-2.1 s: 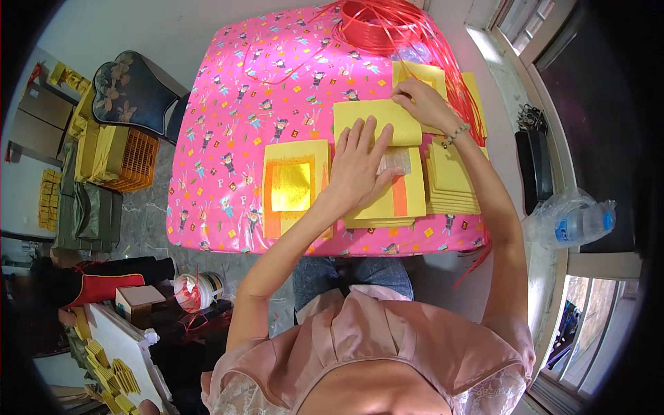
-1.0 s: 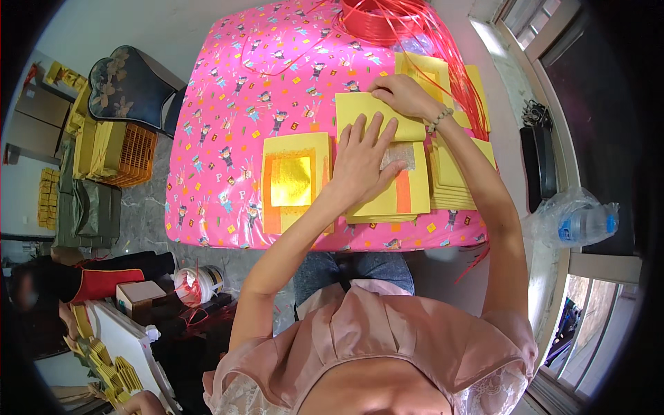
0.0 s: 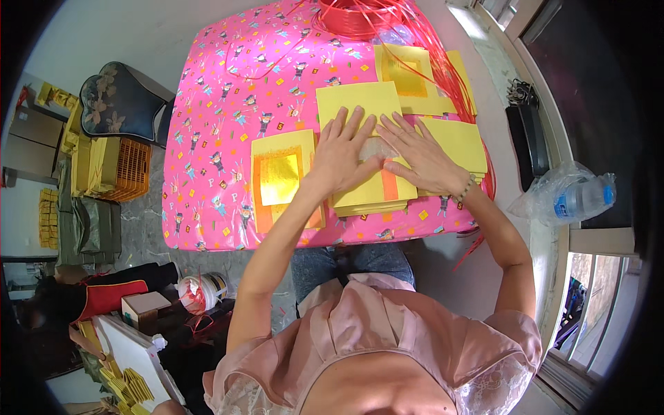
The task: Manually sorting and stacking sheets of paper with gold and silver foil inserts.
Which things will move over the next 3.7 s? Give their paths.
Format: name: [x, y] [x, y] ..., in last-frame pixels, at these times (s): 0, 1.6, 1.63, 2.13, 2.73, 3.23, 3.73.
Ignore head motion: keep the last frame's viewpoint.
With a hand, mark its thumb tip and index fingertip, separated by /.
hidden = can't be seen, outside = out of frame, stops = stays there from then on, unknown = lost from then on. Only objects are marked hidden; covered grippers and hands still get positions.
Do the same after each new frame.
yellow paper bundle with silver foil: [360, 107] [453, 118] [455, 120] [448, 145] [442, 152] [441, 151] [447, 148]
left hand: [379, 157]/[372, 118] [438, 143]/[454, 122] [438, 145]/[453, 124] [432, 168]/[445, 145] [431, 178]/[438, 152] [436, 196]/[442, 159] [452, 215]/[466, 184]
right hand: [388, 166]/[382, 127] [479, 135]/[478, 118] [478, 138]/[478, 121] [469, 159]/[471, 143] [462, 160]/[472, 137] [453, 166]/[458, 143] [468, 149]/[466, 135]

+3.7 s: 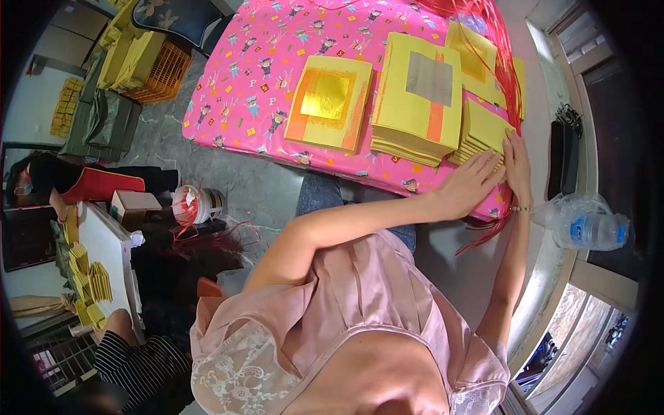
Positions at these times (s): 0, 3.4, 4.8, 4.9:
yellow paper bundle with gold foil: [329, 101] [328, 96] [336, 80] [339, 80]
left hand: [476, 192]/[500, 165] [302, 129]/[303, 124] [331, 116]/[332, 85] [339, 115]/[338, 83]

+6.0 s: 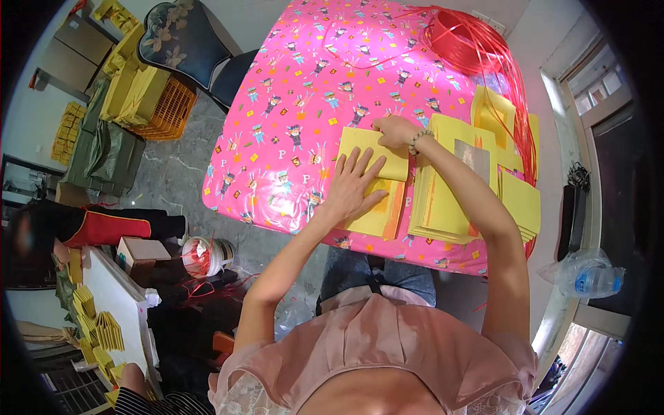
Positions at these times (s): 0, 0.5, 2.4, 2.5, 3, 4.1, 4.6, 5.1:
yellow paper bundle with gold foil: [375, 153] [371, 151] [374, 151] [373, 152] [356, 144] [288, 182] stops
yellow paper bundle with gold foil: hidden hidden [366, 205] [366, 205] [366, 205] [366, 205] [363, 193] [363, 191]
left hand: [385, 192]/[383, 158] [382, 194]/[378, 159] [351, 154]/[345, 138] [349, 151]/[340, 134] [352, 147]/[324, 136] [294, 196]/[273, 175] [340, 223]/[338, 200] [339, 223]/[336, 203]
right hand: [381, 143]/[377, 132] [394, 163]/[392, 152] [384, 173]/[388, 165] [384, 170]/[388, 164] [375, 160]/[379, 157] [381, 222]/[386, 214] [379, 217]/[385, 211] [378, 216]/[386, 209]

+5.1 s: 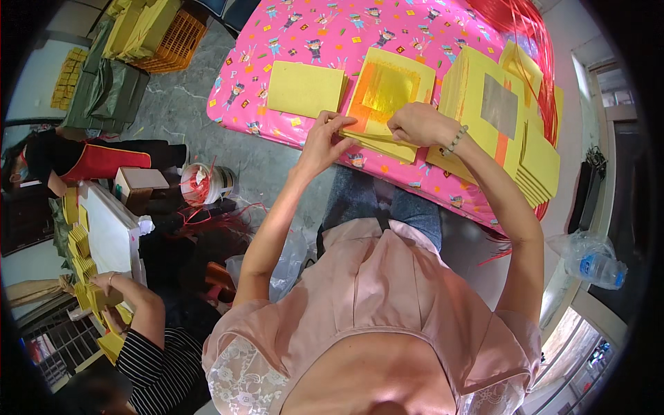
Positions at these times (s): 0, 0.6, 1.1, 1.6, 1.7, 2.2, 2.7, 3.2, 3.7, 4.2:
yellow paper bundle with gold foil: [390, 95] [390, 95] [392, 93] [397, 80] [400, 77] [400, 70] stops
left hand: [353, 142]/[352, 120] [355, 143]/[352, 121] [357, 132]/[357, 119] [363, 101]/[362, 80] [364, 98]/[362, 70] [405, 119]/[402, 80] [407, 115]/[403, 78] [406, 116]/[402, 79] [408, 118]/[403, 83] [406, 120]/[401, 84]
right hand: [396, 140]/[404, 135] [396, 139]/[404, 136] [395, 139]/[404, 135] [414, 103]/[413, 101] [411, 84]/[417, 81] [413, 63]/[415, 62] [408, 63]/[401, 60] [407, 63]/[402, 60] [408, 60]/[407, 54] [418, 113]/[409, 102]

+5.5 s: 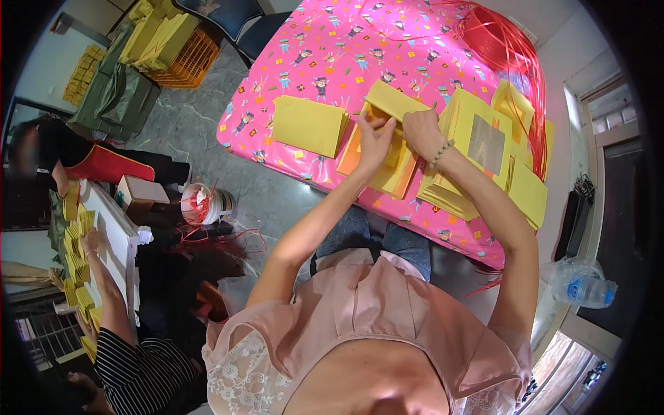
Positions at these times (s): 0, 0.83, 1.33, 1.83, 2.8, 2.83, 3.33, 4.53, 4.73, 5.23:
yellow paper bundle with gold foil: [396, 104] [299, 122] [308, 126] [308, 126] [318, 126] [319, 126] [311, 123] stops
yellow paper bundle with gold foil: [389, 156] [389, 156] [389, 156] [389, 156] [389, 156] [389, 156] [370, 148] [373, 150] [374, 149] [380, 147]
left hand: [390, 118]/[372, 112] [293, 137]/[287, 126] [307, 137]/[300, 129] [310, 137]/[292, 130] [318, 142]/[304, 121] [318, 142]/[303, 121] [328, 163]/[323, 145] [352, 171]/[346, 155] [354, 174]/[348, 156] [360, 165]/[359, 157]
right hand: [410, 131]/[413, 132] [360, 134]/[365, 126] [334, 139]/[338, 118] [328, 150]/[332, 117] [376, 192]/[379, 163] [376, 192]/[379, 163] [381, 182]/[388, 173] [380, 176]/[388, 172] stops

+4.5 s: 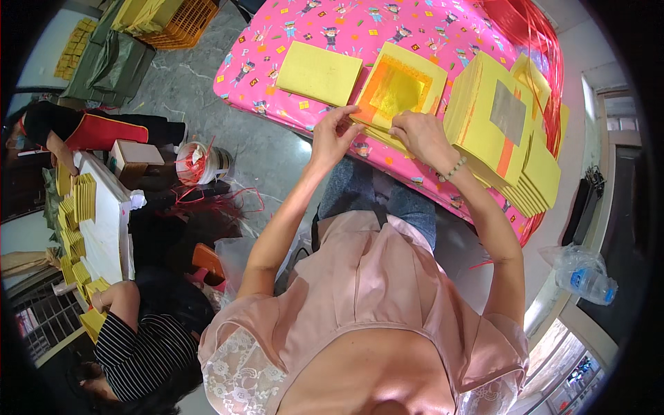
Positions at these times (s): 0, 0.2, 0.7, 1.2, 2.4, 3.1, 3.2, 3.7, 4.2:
yellow paper bundle with gold foil: [399, 94] [402, 93] [411, 91] [419, 70] [423, 58] [424, 58] [423, 58] [427, 55] [431, 55]
left hand: [360, 127]/[355, 109] [363, 129]/[357, 110] [370, 120]/[370, 111] [372, 96]/[369, 70] [417, 112]/[419, 79] [417, 114]/[418, 80] [418, 114]/[417, 81] [415, 116]/[415, 84] [412, 118]/[409, 82]
right hand: [391, 133]/[400, 130] [391, 132]/[400, 130] [391, 132]/[400, 124] [419, 83]/[426, 85] [413, 67]/[412, 58] [416, 68]/[411, 57] [416, 68]/[411, 57] [424, 81]/[425, 68] [421, 112]/[419, 101]

